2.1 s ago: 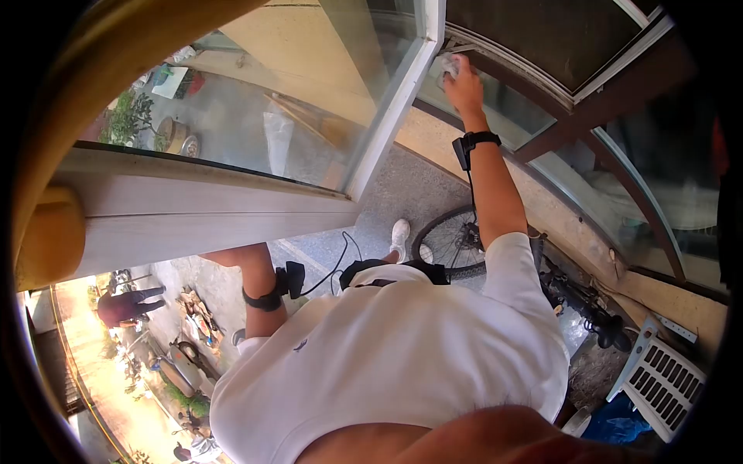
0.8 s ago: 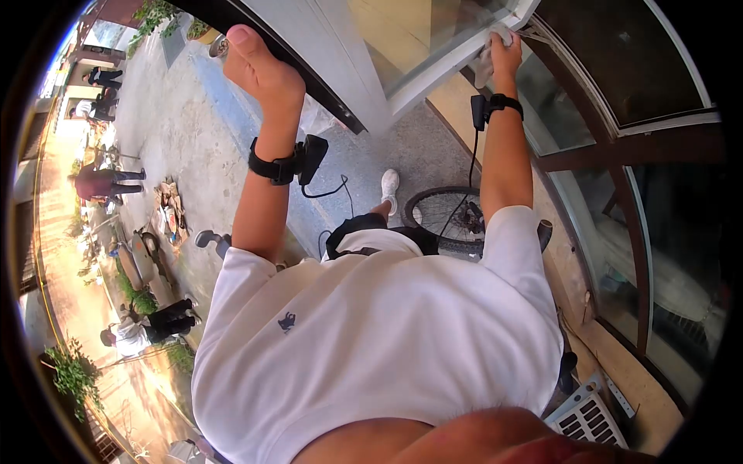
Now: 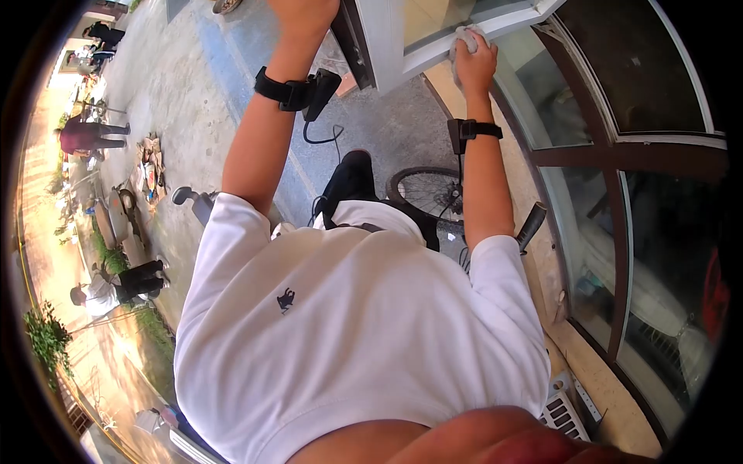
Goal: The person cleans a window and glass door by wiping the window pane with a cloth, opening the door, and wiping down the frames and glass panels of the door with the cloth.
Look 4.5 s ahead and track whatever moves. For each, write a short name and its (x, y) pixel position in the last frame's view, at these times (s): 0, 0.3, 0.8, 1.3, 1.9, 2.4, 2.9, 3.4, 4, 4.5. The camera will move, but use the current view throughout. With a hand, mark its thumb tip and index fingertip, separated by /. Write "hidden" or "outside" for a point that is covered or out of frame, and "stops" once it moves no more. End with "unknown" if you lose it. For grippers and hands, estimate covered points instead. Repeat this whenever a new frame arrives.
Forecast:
light gray cleaning cloth: (463, 45) (432, 75) (419, 83) (425, 67) (441, 65) (402, 98) (450, 58) (459, 42) (530, 17) outside
glass casement window with gold handle: (424, 21) (427, 20) (428, 26) (428, 32) (422, 5) (370, 12) outside outside outside outside
right hand: (456, 42)/(464, 32) (428, 71)/(432, 56) (414, 79)/(415, 63) (426, 72)/(425, 55) (442, 64)/(440, 45) (407, 90)/(411, 68) (451, 50)/(454, 36) (453, 54)/(454, 40) (524, 20)/(533, 16) outside

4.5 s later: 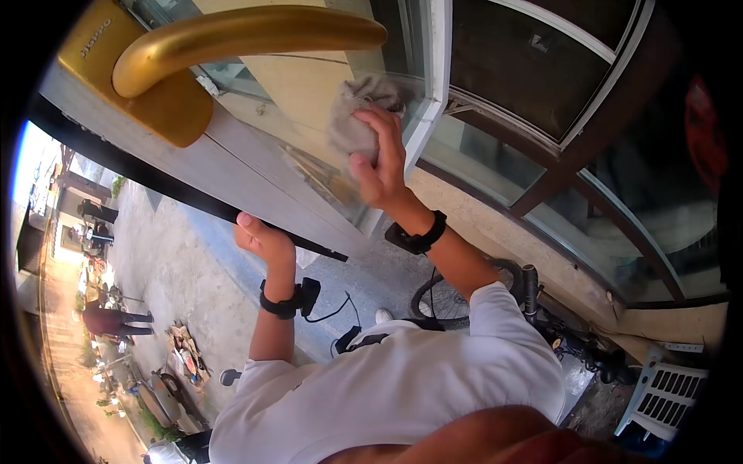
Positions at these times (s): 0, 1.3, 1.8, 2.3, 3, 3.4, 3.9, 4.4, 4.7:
light gray cleaning cloth: (358, 114) outside outside outside (442, 12) (426, 11) (433, 85) (466, 94) (450, 92)
glass casement window with gold handle: (302, 99) (292, 3) (295, 14) (304, 80) (309, 99) (304, 114) (306, 121) (298, 122) (313, 125)
left hand: (240, 215)/(262, 205) (244, 212)/(255, 190) (246, 211)/(251, 187) (242, 216)/(262, 220) (244, 213)/(261, 204) (235, 219)/(257, 216) (241, 223)/(256, 220) (236, 220)/(257, 209) (237, 217)/(261, 209)
right hand: (354, 150)/(359, 115) outside outside outside outside (436, 7)/outside (440, 87)/(438, 74) (474, 80)/(472, 70) (453, 79)/(449, 72)

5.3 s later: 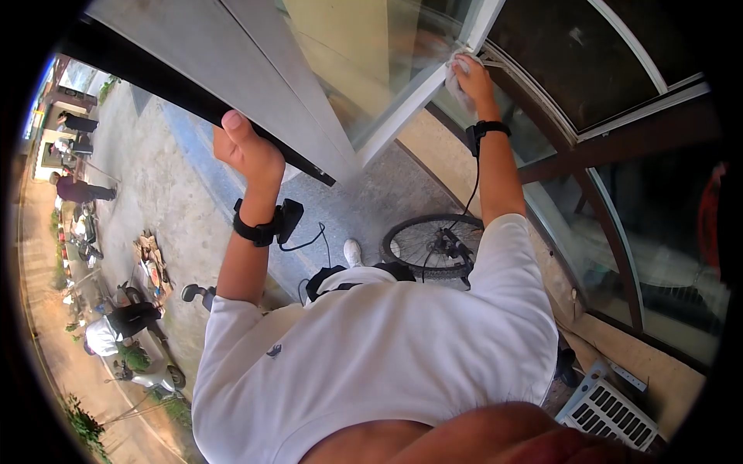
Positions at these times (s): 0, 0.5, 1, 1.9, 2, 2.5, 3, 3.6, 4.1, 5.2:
light gray cleaning cloth: (456, 74) (457, 143) (371, 177) (402, 167) (414, 155) (422, 156) (419, 178) (262, 205) (273, 152) (426, 159)
glass casement window with gold handle: (337, 52) (360, 67) (334, 97) (361, 127) (359, 132) (373, 116) (341, 140) (283, 125) (287, 97) (542, 25)
left hand: (222, 119)/(254, 116) (235, 110)/(255, 118) (242, 106)/(247, 129) (233, 103)/(251, 109) (228, 117)/(246, 125) (233, 101)/(247, 111) (245, 145)/(244, 141) (274, 237)/(280, 198) (281, 169)/(294, 153) (432, 201)/(444, 178)
right hand: (453, 63)/(457, 57) (457, 128)/(459, 116) (365, 157)/(373, 143) (397, 163)/(392, 150) (411, 142)/(410, 127) (428, 143)/(430, 131) (439, 171)/(442, 148) (261, 209)/(268, 186) (292, 164)/(305, 158) (522, 135)/(533, 129)

